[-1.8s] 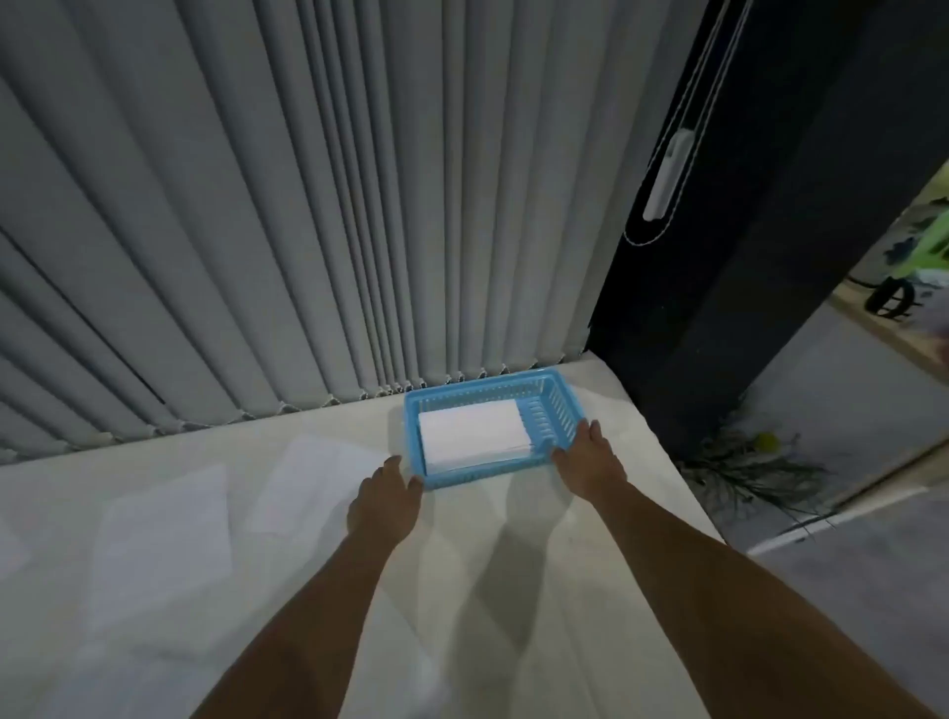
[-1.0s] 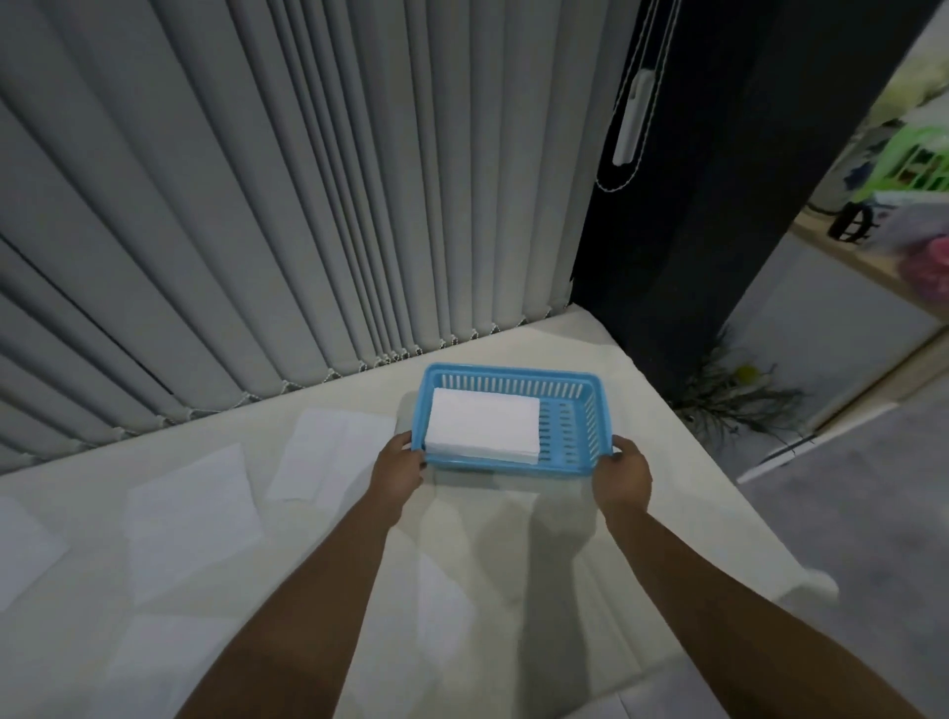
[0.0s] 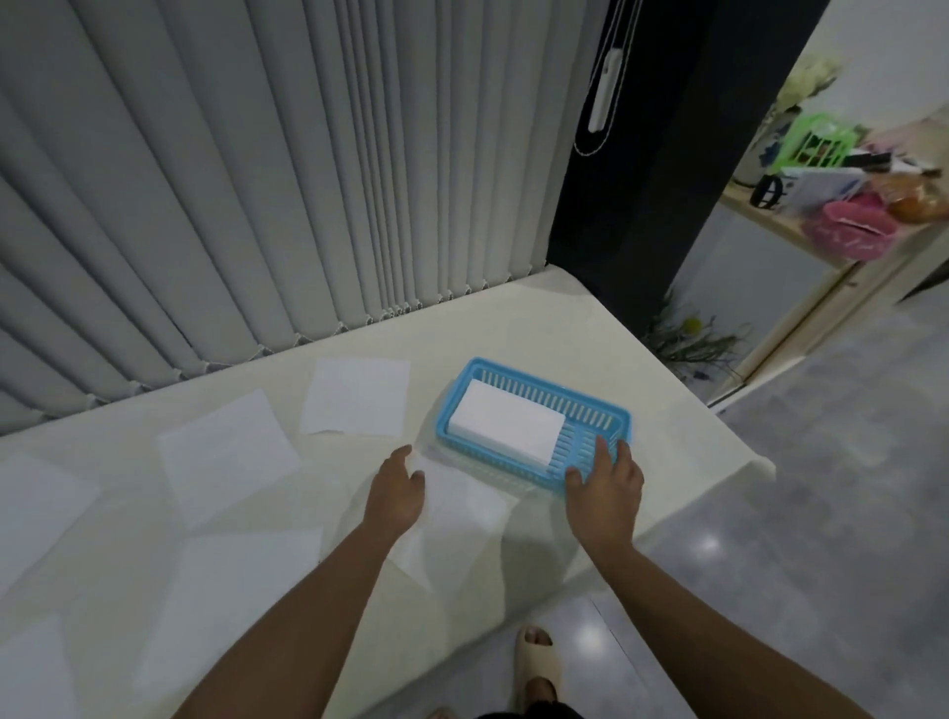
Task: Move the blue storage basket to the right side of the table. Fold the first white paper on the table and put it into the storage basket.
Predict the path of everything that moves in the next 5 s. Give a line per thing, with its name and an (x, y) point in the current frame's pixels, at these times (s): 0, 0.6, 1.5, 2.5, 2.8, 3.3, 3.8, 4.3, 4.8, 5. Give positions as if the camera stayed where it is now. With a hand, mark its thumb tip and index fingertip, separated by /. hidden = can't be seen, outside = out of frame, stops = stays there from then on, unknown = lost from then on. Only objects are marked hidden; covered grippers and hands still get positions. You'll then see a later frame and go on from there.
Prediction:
white paper sheet: (449, 522) (449, 522) (437, 537) (441, 528) (445, 538) (374, 471) (394, 430) (481, 395) (514, 421) (512, 424)
left hand: (417, 472)/(406, 449) (358, 524)/(338, 498) (395, 542)/(398, 526) (425, 525)/(404, 508) (427, 523)/(427, 518) (385, 486)/(374, 478) (396, 445)/(398, 435) (442, 387)/(450, 388) (437, 379)/(444, 382) (440, 395)/(453, 396)
right hand: (572, 474)/(602, 447) (425, 461)/(404, 439) (443, 469)/(448, 475) (467, 509)/(446, 467) (491, 533)/(470, 500) (427, 493)/(437, 529) (441, 453)/(445, 454) (522, 415)/(522, 422) (559, 428)/(566, 443) (555, 431)/(561, 446)

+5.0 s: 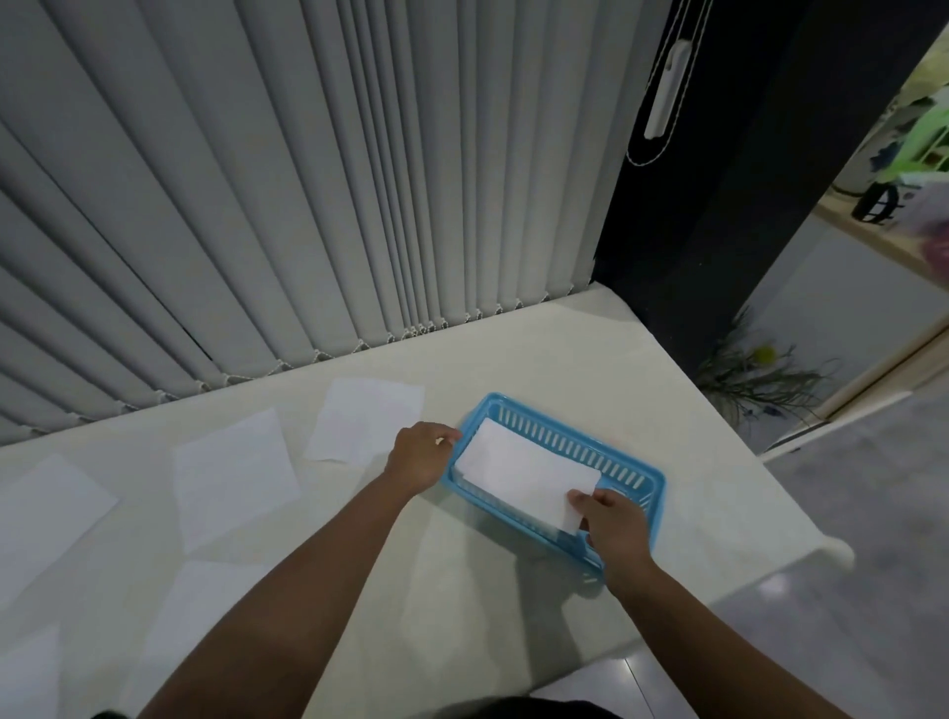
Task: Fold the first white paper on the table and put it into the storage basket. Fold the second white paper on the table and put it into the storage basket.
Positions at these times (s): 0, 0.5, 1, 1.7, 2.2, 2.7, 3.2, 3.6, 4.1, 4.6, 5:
left hand: (445, 437)/(462, 437) (437, 438)/(466, 437) (437, 441)/(467, 441) (457, 437)/(472, 433) (494, 467)/(490, 428) (484, 460)/(469, 416) (348, 442)/(324, 425) (341, 433)/(318, 422) (317, 442)/(319, 424) (302, 456)/(309, 442) (322, 440)/(320, 399)
right hand: (572, 492)/(576, 511) (567, 482)/(567, 501) (562, 483)/(561, 501) (574, 482)/(570, 491) (526, 495)/(546, 455) (535, 493)/(557, 450) (419, 412)/(419, 390) (360, 398)/(353, 386) (345, 388)/(328, 366) (345, 379)/(340, 377) (371, 383)/(365, 386)

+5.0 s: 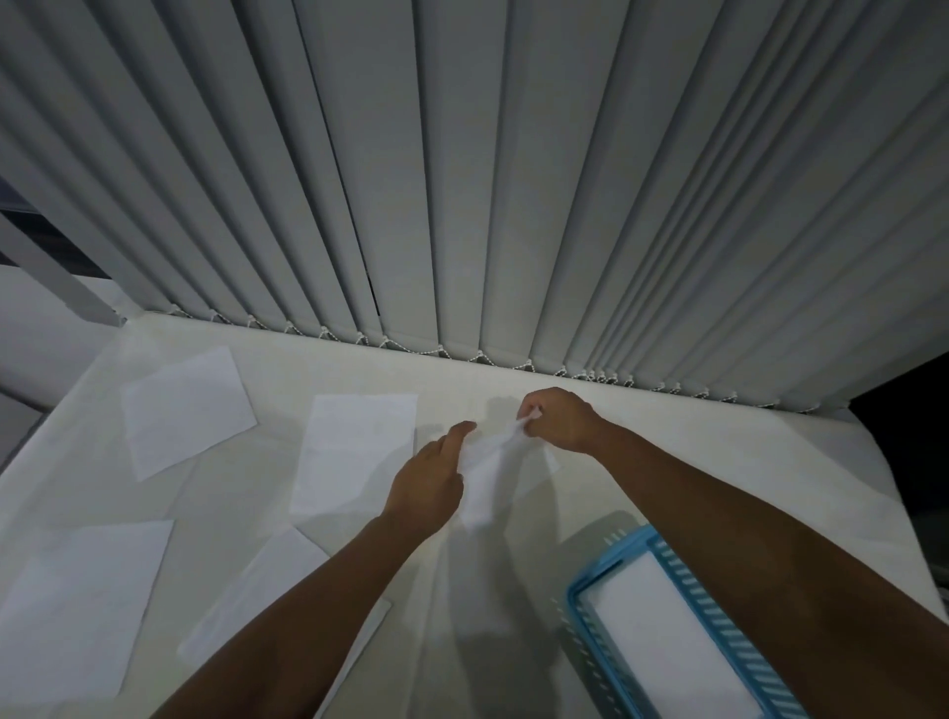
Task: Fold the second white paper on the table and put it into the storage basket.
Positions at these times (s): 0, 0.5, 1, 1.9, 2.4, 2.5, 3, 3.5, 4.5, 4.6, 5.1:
blue plastic basket: (685, 652) (685, 652) (685, 652) (685, 652) (685, 652) (685, 652) (685, 652) (685, 652) (685, 652) (685, 652) (665, 651)
white paper sheet: (498, 467) (502, 476) (504, 473) (574, 572) (696, 670) (692, 680) (686, 673) (682, 668) (681, 666) (683, 674) (656, 662)
left hand: (454, 474)/(470, 425) (471, 466)/(473, 449) (478, 455)/(473, 458) (565, 561)/(568, 551) (615, 577)/(616, 588) (608, 569)/(615, 569) (585, 548)/(614, 559) (598, 562)/(616, 559) (653, 649)/(639, 558) (636, 608)/(620, 536) (586, 582)/(582, 567)
right hand: (529, 431)/(520, 431) (542, 454)/(520, 433) (544, 454)/(545, 423) (614, 604)/(620, 644) outside outside outside outside outside/(741, 685) outside outside

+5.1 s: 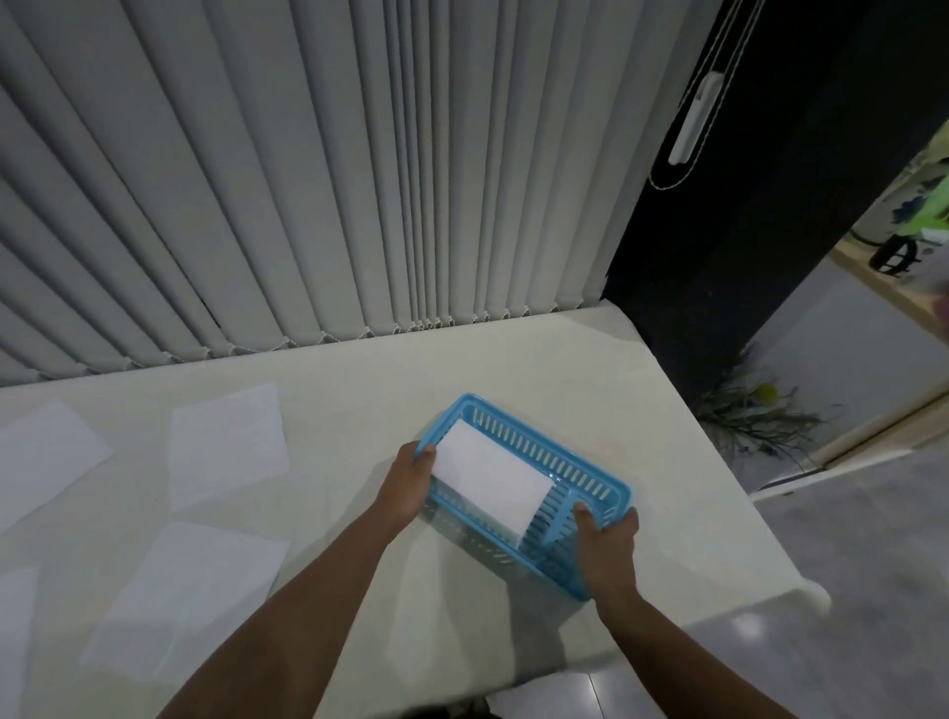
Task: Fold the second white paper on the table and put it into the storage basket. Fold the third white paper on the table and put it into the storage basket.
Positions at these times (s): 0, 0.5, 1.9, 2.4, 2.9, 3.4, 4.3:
blue plastic basket: (522, 494) (411, 493) (386, 498) stops
white paper sheet: (491, 476) (378, 479) (359, 479) stops
white paper sheet: (185, 602) (185, 602) (185, 602) (203, 629) (184, 637) (192, 638) (134, 529)
left hand: (430, 445)/(432, 444) (308, 447)/(314, 449) (106, 658)/(96, 628) (109, 639)/(106, 643) (106, 634)/(130, 620) (136, 651)/(155, 623) (144, 559)/(116, 568)
right hand: (573, 507)/(605, 501) (467, 504)/(500, 493) (183, 573)/(174, 529) (161, 569)/(170, 535) (175, 546)/(178, 551) (215, 590)/(202, 567) (175, 576)/(193, 605)

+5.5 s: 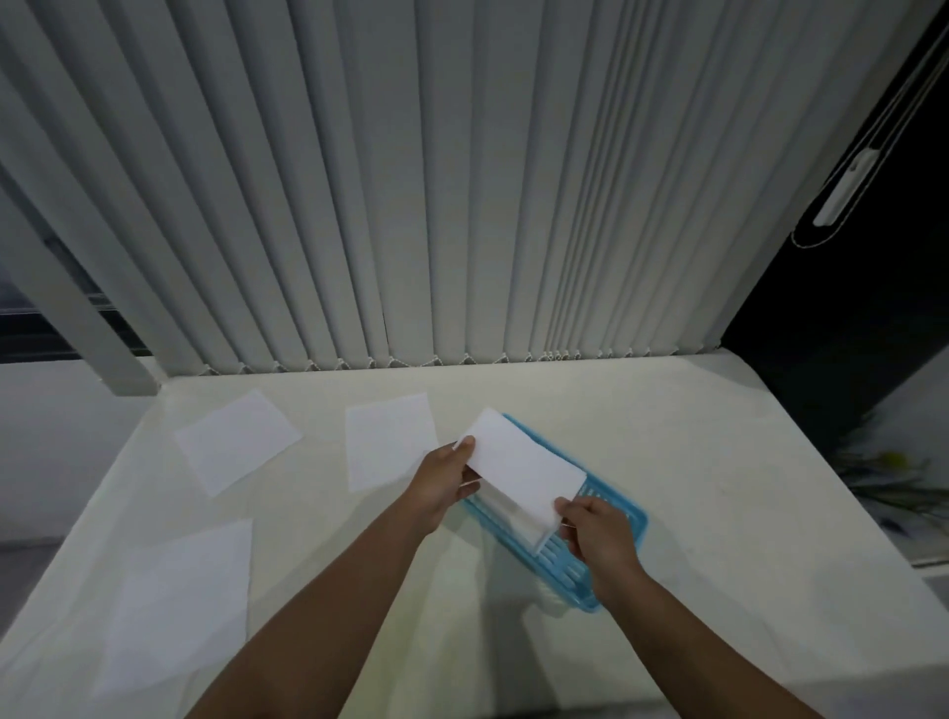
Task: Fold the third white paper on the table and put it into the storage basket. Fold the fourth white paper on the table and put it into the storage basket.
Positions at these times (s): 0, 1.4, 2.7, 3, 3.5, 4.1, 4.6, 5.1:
white paper sheet: (522, 465) (506, 481) (498, 473) stops
white paper sheet: (391, 440) (391, 440) (391, 440) (391, 440) (391, 440) (390, 453) (385, 459) (392, 465)
left hand: (470, 441)/(482, 449) (445, 446)/(471, 448) (462, 458)/(465, 424) (388, 440)/(386, 418) (356, 421)/(352, 402) (367, 418)/(368, 416) (362, 459)/(362, 449) (368, 462)/(365, 445)
right hand: (559, 503)/(562, 510) (544, 513)/(543, 524) (507, 499)/(543, 477) (470, 455)/(487, 438) (408, 410)/(417, 390) (415, 406)/(412, 409) (420, 437)/(420, 440) (408, 459)/(418, 467)

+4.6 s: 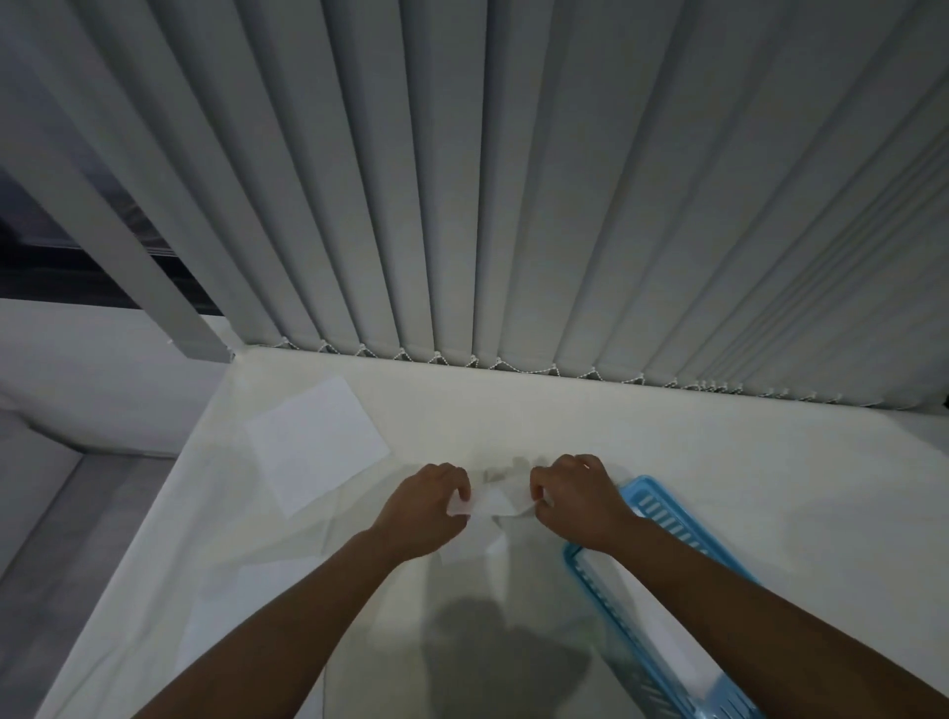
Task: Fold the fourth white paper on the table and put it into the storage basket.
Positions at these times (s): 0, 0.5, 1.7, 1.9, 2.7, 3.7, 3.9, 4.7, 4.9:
blue plastic basket: (682, 600) (682, 600) (682, 600) (682, 600) (682, 600) (682, 600) (682, 600) (638, 592) (590, 577)
white paper sheet: (492, 511) (498, 517) (598, 550) (647, 567) (680, 613) (666, 600) (666, 602) (626, 597) (574, 588)
left hand: (467, 511)/(465, 495) (470, 509)/(466, 481) (574, 531)/(584, 524) (604, 531)/(607, 527) (581, 533)/(598, 526) (564, 528)/(591, 522) (568, 525)/(592, 519) (539, 538)/(544, 532) (485, 535)/(499, 530)
right hand: (540, 494)/(537, 493) (523, 521)/(530, 524) (619, 586)/(622, 602) (676, 623)/(687, 642) (734, 669)/(750, 709) (723, 641)/(726, 669) (736, 642)/(741, 664) (753, 681)/(781, 654) (688, 651)/(718, 621)

